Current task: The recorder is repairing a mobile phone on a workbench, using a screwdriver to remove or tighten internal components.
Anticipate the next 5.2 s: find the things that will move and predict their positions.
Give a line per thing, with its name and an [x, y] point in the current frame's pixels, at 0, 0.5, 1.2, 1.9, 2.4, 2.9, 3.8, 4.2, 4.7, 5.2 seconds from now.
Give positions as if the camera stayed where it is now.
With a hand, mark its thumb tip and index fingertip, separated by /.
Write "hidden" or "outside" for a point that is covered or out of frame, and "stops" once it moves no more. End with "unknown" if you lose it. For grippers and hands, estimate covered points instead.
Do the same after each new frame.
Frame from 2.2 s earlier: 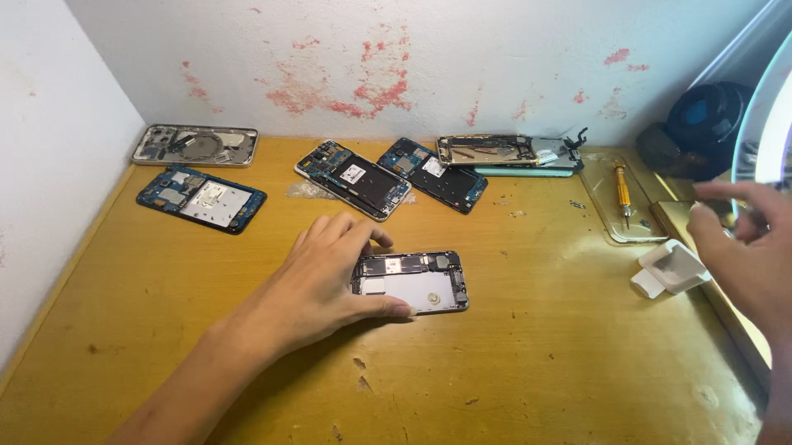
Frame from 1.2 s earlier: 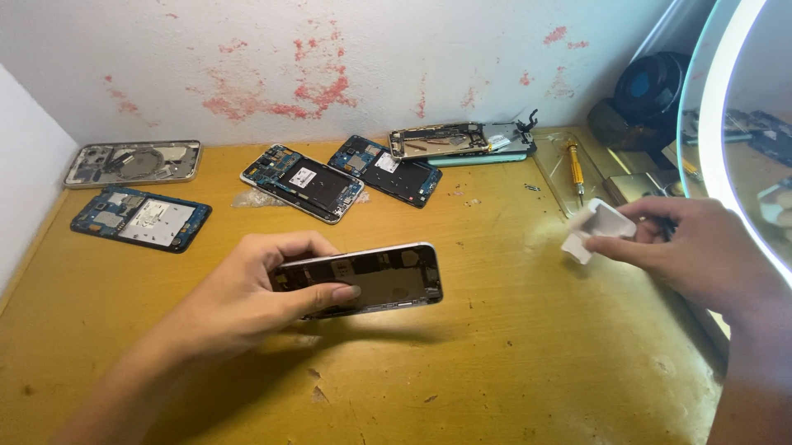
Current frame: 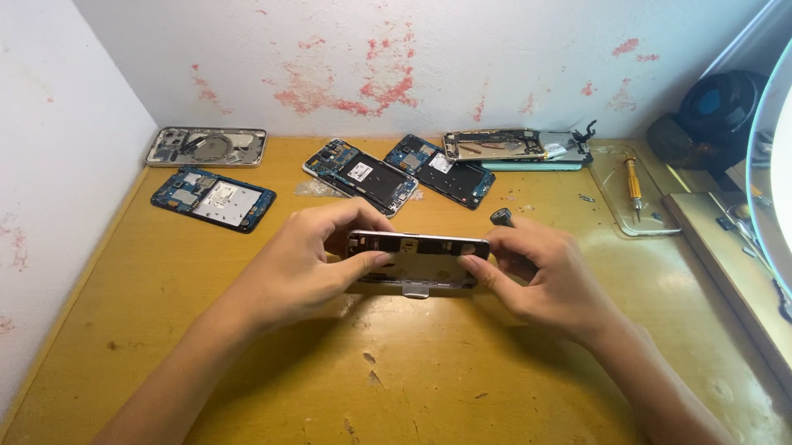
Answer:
black precision screwdriver: [505, 225] [583, 195] [634, 168] [611, 160] [589, 174] [480, 232] [581, 153] [531, 210] [494, 244] [487, 262]
left hand: [387, 259]/[388, 242] [385, 271]/[372, 257] [350, 201]/[354, 203] [345, 198]/[345, 203] [381, 222]/[376, 213] [431, 287]/[431, 283] [410, 279]/[420, 258] [455, 269]/[473, 267] [434, 255]/[460, 252] [426, 263]/[442, 274]
right hand: [469, 267]/[487, 265] [533, 202]/[532, 200] [592, 196]/[598, 194] [580, 186]/[588, 190] [546, 193]/[545, 189] [442, 281]/[445, 267] [563, 192]/[575, 197] [496, 249]/[497, 239] [452, 283]/[453, 263] [433, 299]/[442, 275]

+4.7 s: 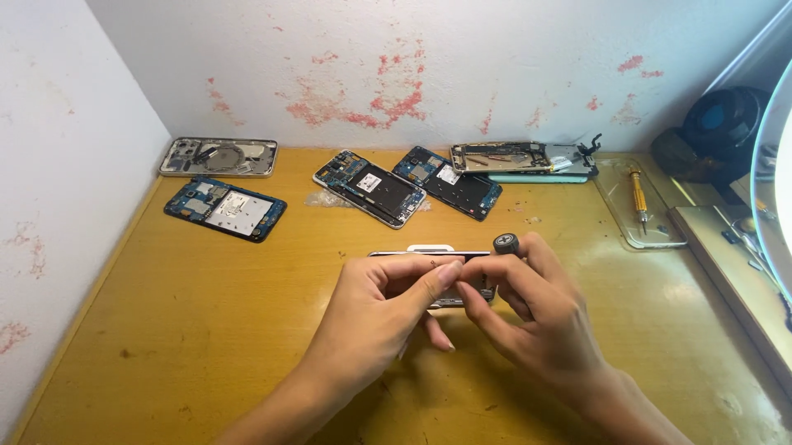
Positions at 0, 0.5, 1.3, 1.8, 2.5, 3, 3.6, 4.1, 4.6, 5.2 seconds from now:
black precision screwdriver: [506, 253] [500, 271] [513, 255] [499, 274] [500, 266] [493, 268] [496, 261] [508, 259] [505, 269] [503, 275]
left hand: [449, 265]/[473, 262] [439, 272]/[454, 283] [444, 274]/[451, 285] [437, 277]/[432, 292] [427, 269]/[425, 270] [429, 272]/[421, 281] [440, 305]/[443, 299] [444, 290]/[450, 259] [437, 275]/[445, 276] [431, 267]/[438, 280]
right hand: [464, 292]/[465, 272] [446, 308]/[457, 284] [468, 283]/[474, 268] [462, 300]/[460, 280] [472, 313]/[471, 299] [468, 318]/[467, 301] [462, 297]/[458, 279] [463, 292]/[461, 266] [462, 290]/[461, 266] [464, 297]/[459, 283]

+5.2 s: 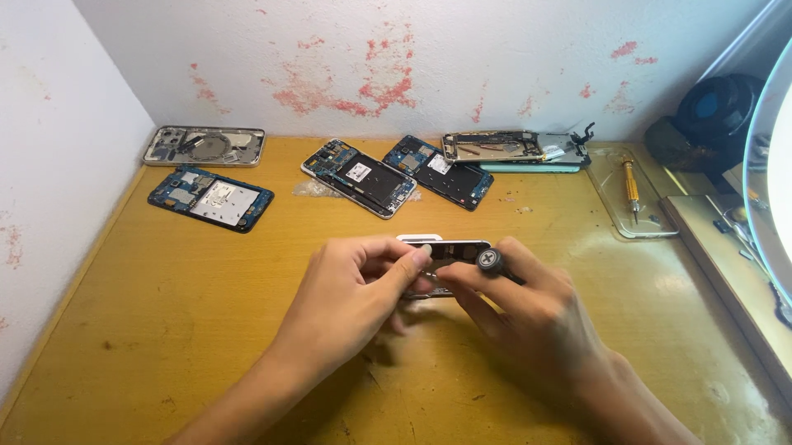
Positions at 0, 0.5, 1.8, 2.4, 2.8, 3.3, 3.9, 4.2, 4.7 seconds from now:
black precision screwdriver: [495, 266] [470, 270] [459, 280] [572, 225] [642, 180] [647, 190] [603, 198] [526, 235] [517, 242]
left hand: [421, 258]/[429, 272] [405, 247]/[401, 258] [390, 272]/[398, 228] [400, 300]/[417, 241] [399, 302]/[421, 240] [404, 298]/[411, 239] [433, 293]/[423, 249] [447, 307]/[437, 274] [441, 303]/[432, 289]
right hand: [456, 289]/[450, 274] [448, 307]/[437, 290] [433, 319]/[429, 302] [534, 227]/[525, 183] [642, 175]/[682, 118] [635, 182]/[678, 140] [605, 179]/[637, 141] [524, 223]/[551, 170] [508, 232]/[536, 182]

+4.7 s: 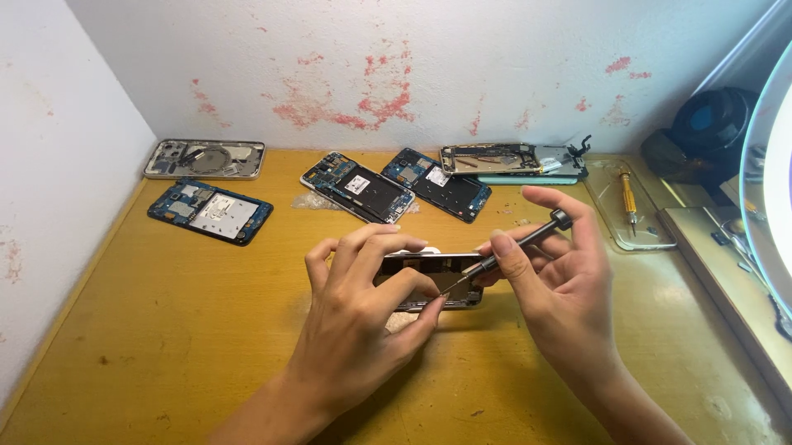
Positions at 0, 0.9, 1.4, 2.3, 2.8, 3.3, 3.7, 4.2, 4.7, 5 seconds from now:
black precision screwdriver: [510, 252] [506, 254] [514, 248] [492, 236] [467, 244] [464, 246] [554, 216] [646, 199] stops
left hand: [436, 312]/[427, 299] [433, 309]/[422, 299] [440, 313]/[434, 270] [434, 319]/[437, 241] [432, 313]/[433, 246] [435, 314]/[435, 246] [434, 314]/[435, 242] [436, 317]/[441, 240] [434, 317]/[432, 240] [435, 318]/[432, 240]
right hand: [501, 242]/[528, 193] [491, 247]/[521, 196] [489, 251]/[539, 186] [477, 242]/[482, 186] [456, 224]/[445, 192] [458, 229]/[442, 197] [543, 204]/[580, 159] [642, 187]/[675, 152] stops

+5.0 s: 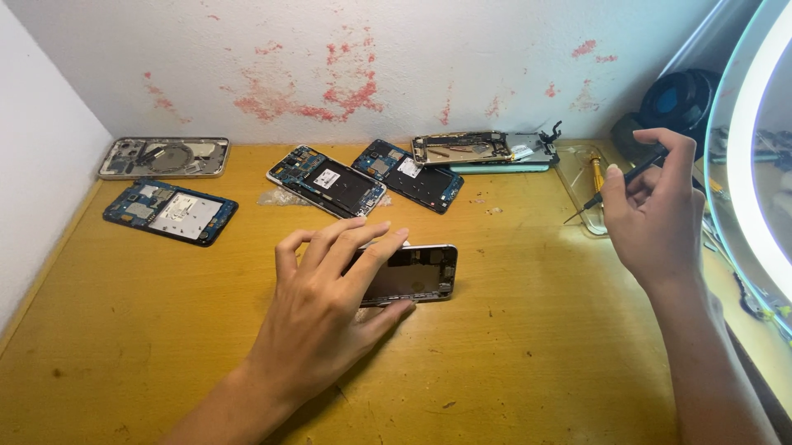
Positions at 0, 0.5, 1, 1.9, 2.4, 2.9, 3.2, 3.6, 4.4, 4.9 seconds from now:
black precision screwdriver: [618, 185] [526, 218] [478, 241] [480, 249] [479, 252] [483, 238] [424, 221] [410, 226] [401, 229] [379, 243]
left hand: [406, 312]/[399, 233] [416, 308]/[397, 263] [415, 309]/[402, 287] [410, 307]/[400, 293] [408, 308]/[399, 291] [413, 309]/[401, 252] [360, 303]/[370, 222] [361, 300]/[375, 233] [360, 303]/[372, 236] [362, 281]/[364, 249]
right hand: [615, 172]/[645, 138] [526, 198]/[547, 161] [472, 224]/[498, 183] [468, 239]/[509, 193] [466, 243]/[508, 196] [458, 239]/[495, 189] [398, 222]/[407, 169] [389, 231]/[390, 179] [381, 238]/[380, 186] [365, 220]/[350, 193]

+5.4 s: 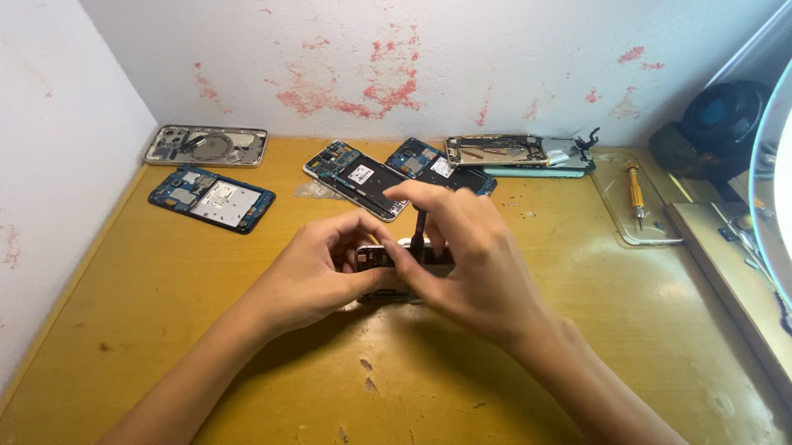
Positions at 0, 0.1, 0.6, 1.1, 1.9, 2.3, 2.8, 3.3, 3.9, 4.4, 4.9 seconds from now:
opened silver phone housing with logic board: [421, 273] [419, 274] [413, 270] [413, 269] [430, 276] [430, 276] [430, 276] [430, 276] [430, 276] [405, 278] [407, 278]
black precision screwdriver: [420, 235] [433, 235] [656, 185] [657, 184] [514, 215] [501, 223] [498, 225] [500, 229] [493, 218] [414, 230] [421, 231]
left hand: [397, 274]/[394, 256] [398, 276]/[392, 260] [389, 275]/[382, 262] [391, 273]/[382, 257] [441, 305]/[430, 266] [436, 299]/[429, 285] [432, 298]/[425, 284] [432, 299]/[425, 286] [432, 298]/[418, 269] [369, 309]/[365, 284] [372, 307]/[359, 292]
right hand: [393, 245]/[391, 194] [406, 250]/[411, 194] [640, 170]/[666, 136] [641, 171]/[668, 137] [507, 191]/[529, 150] [490, 205]/[514, 162] [485, 207]/[513, 160] [482, 211]/[520, 161] [460, 212]/[503, 158] [387, 228]/[396, 180] [396, 230]/[405, 184]

